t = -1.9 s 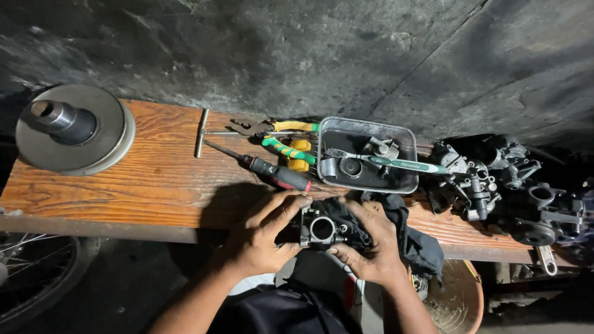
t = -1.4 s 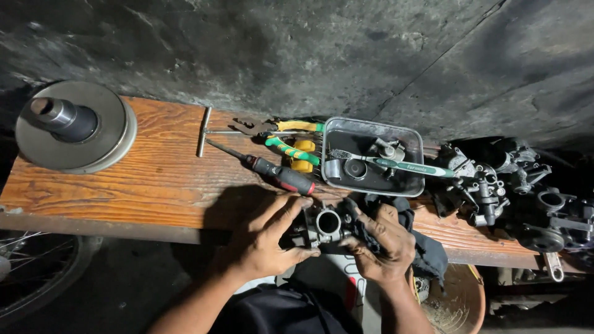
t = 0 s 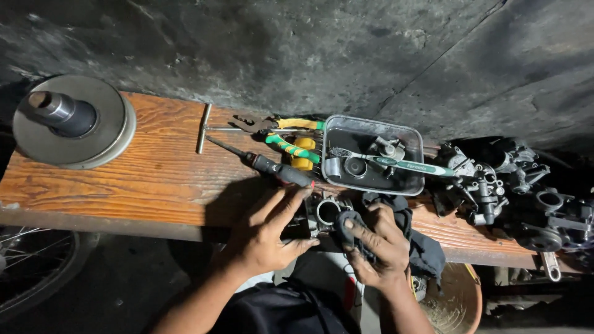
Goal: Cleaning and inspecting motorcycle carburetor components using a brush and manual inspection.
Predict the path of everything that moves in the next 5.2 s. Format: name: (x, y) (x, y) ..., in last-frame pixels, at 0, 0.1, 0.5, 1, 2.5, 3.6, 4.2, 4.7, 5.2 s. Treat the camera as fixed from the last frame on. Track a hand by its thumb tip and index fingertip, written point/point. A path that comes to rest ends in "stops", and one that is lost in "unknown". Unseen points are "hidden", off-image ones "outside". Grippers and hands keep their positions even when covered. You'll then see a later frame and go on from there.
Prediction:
silver metal carburetor body: (324, 214) (325, 215) (327, 213) (326, 210) (331, 207) (333, 205) (328, 206) (326, 203) (325, 201)
left hand: (321, 241)/(309, 187) (322, 240)/(310, 187) (324, 241)/(305, 184) (329, 246)/(304, 189) (336, 241)/(304, 185) (338, 239)/(307, 183) (333, 238)/(304, 183) (331, 236)/(301, 182) (330, 234)/(303, 179)
right hand: (351, 245)/(346, 222) (355, 249)/(348, 226) (366, 249)/(360, 231) (347, 246)/(346, 221) (352, 239)/(347, 222) (357, 236)/(346, 221) (382, 231)/(373, 216) (367, 230)/(358, 217) (349, 226)/(354, 205)

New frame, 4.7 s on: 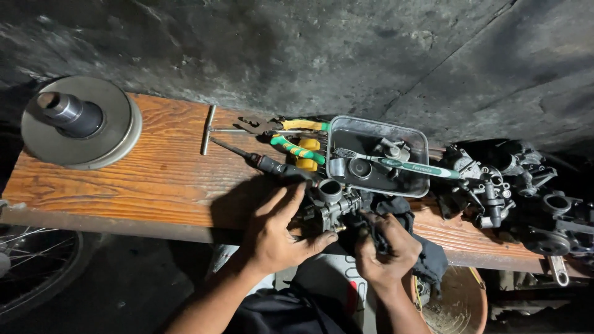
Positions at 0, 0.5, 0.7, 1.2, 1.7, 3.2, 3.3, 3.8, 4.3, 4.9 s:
silver metal carburetor body: (330, 204) (329, 202) (331, 202) (328, 205) (323, 204) (315, 208) stops
left hand: (335, 237)/(305, 183) (334, 235)/(307, 180) (335, 235)/(308, 180) (333, 236)/(299, 190) (329, 238)/(302, 181) (314, 241)/(318, 171) (315, 241)/(320, 177) (321, 239)/(306, 192) (326, 241)/(310, 186) (317, 229)/(309, 189)
right hand: (371, 232)/(362, 219) (353, 228)/(358, 206) (360, 230)/(359, 209) (381, 235)/(375, 218) (370, 236)/(364, 222) (359, 232)/(354, 216) (359, 233)/(354, 218) (362, 232)/(358, 217) (348, 260)/(340, 232) (338, 244)/(333, 229)

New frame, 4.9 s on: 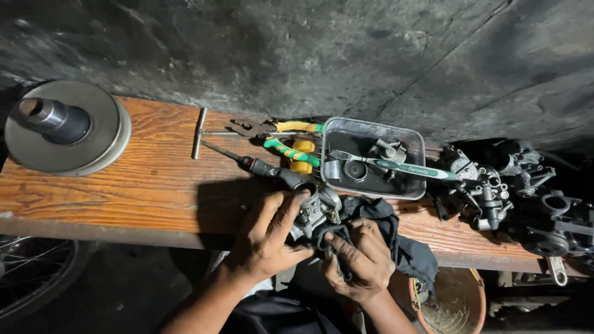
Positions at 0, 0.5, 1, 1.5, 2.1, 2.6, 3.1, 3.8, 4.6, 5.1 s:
left hand: (312, 233)/(302, 194) (314, 227)/(303, 191) (315, 229)/(303, 193) (318, 227)/(301, 194) (318, 228)/(303, 192) (304, 225)/(314, 221) (302, 229)/(320, 224) (303, 228)/(318, 223) (305, 224)/(318, 216) (315, 219)/(319, 213)
right hand: (332, 250)/(328, 235) (338, 253)/(336, 244) (340, 233)/(348, 229) (337, 237)/(347, 229) (330, 251)/(336, 240) (333, 242)/(343, 234) (325, 254)/(330, 242) (325, 251)/(326, 241) (329, 241)/(332, 228) (339, 257)/(332, 243)

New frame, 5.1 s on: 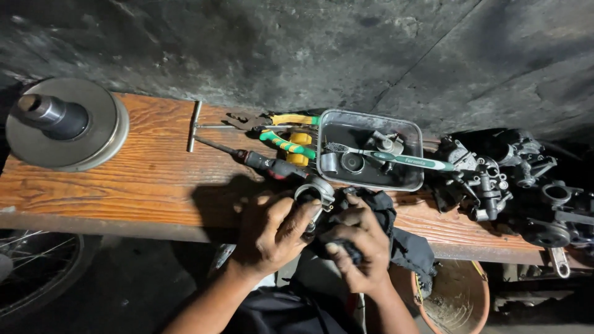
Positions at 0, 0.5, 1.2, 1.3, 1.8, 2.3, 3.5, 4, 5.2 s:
silver metal carburetor body: (312, 202) (312, 205) (315, 203) (317, 204) (308, 203) (302, 200) (297, 214) (298, 213) (302, 214)
left hand: (311, 211)/(314, 205) (311, 215)/(315, 203) (305, 211)/(320, 204) (308, 218)/(322, 205) (304, 226)/(299, 188) (310, 238)/(297, 178) (313, 240)/(295, 181) (310, 234)/(294, 181) (297, 226)/(313, 215)
right hand: (334, 248)/(327, 235) (328, 226)/(331, 212) (326, 235)/(323, 223) (331, 242)/(327, 231) (358, 241)/(355, 229) (350, 230)/(348, 219) (348, 229)/(349, 217) (348, 226)/(350, 212) (343, 226)/(338, 203)

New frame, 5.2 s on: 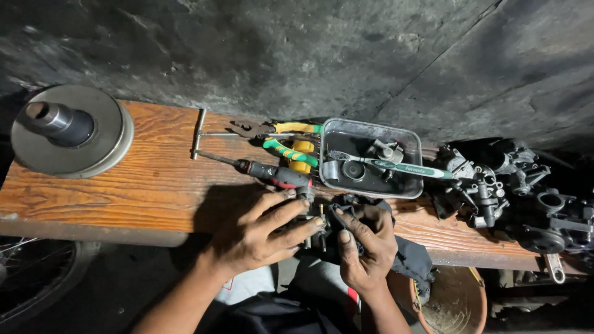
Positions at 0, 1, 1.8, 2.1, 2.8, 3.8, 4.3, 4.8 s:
silver metal carburetor body: (306, 221) (308, 232) (300, 209) (300, 210) (299, 209) (300, 221) (302, 224) (299, 208)
left hand: (301, 233)/(317, 222) (311, 256)/(308, 208) (305, 240)/(292, 184) (304, 240)/(292, 184) (304, 241)/(291, 183) (292, 252)/(297, 191) (296, 253)/(297, 193) (305, 242)/(286, 183)
right hand: (347, 233)/(341, 211) (343, 233)/(344, 211) (333, 230)/(338, 223) (331, 235)/(331, 226) (318, 246)/(328, 226) (332, 245)/(330, 226) (343, 245)/(332, 237) (360, 238)/(351, 228)

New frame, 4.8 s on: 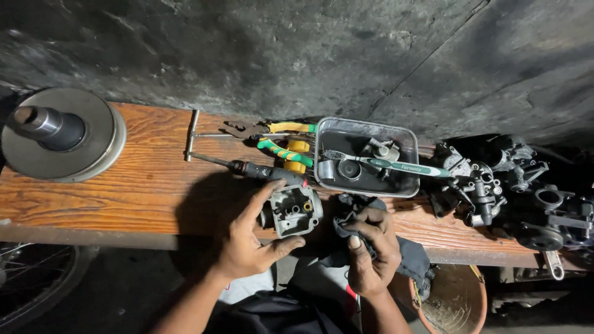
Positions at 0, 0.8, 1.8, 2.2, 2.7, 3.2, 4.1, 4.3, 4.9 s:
silver metal carburetor body: (293, 210) (290, 208) (290, 208) (293, 208) (297, 212) (295, 205) (306, 224) stops
left hand: (299, 243)/(280, 184) (334, 272)/(341, 252) (334, 301)/(325, 273) (282, 238)/(261, 191) (294, 247)/(267, 205) (290, 238)/(283, 179) (321, 251)/(308, 190) (325, 244)/(311, 191) (312, 237)/(306, 196)
right hand: (355, 239)/(346, 228) (381, 262)/(358, 239) (368, 253)/(363, 230) (342, 249)/(348, 228) (342, 249)/(342, 229) (343, 247)/(341, 228) (338, 235)/(342, 210) (346, 232)/(346, 215) (331, 241)/(331, 220)

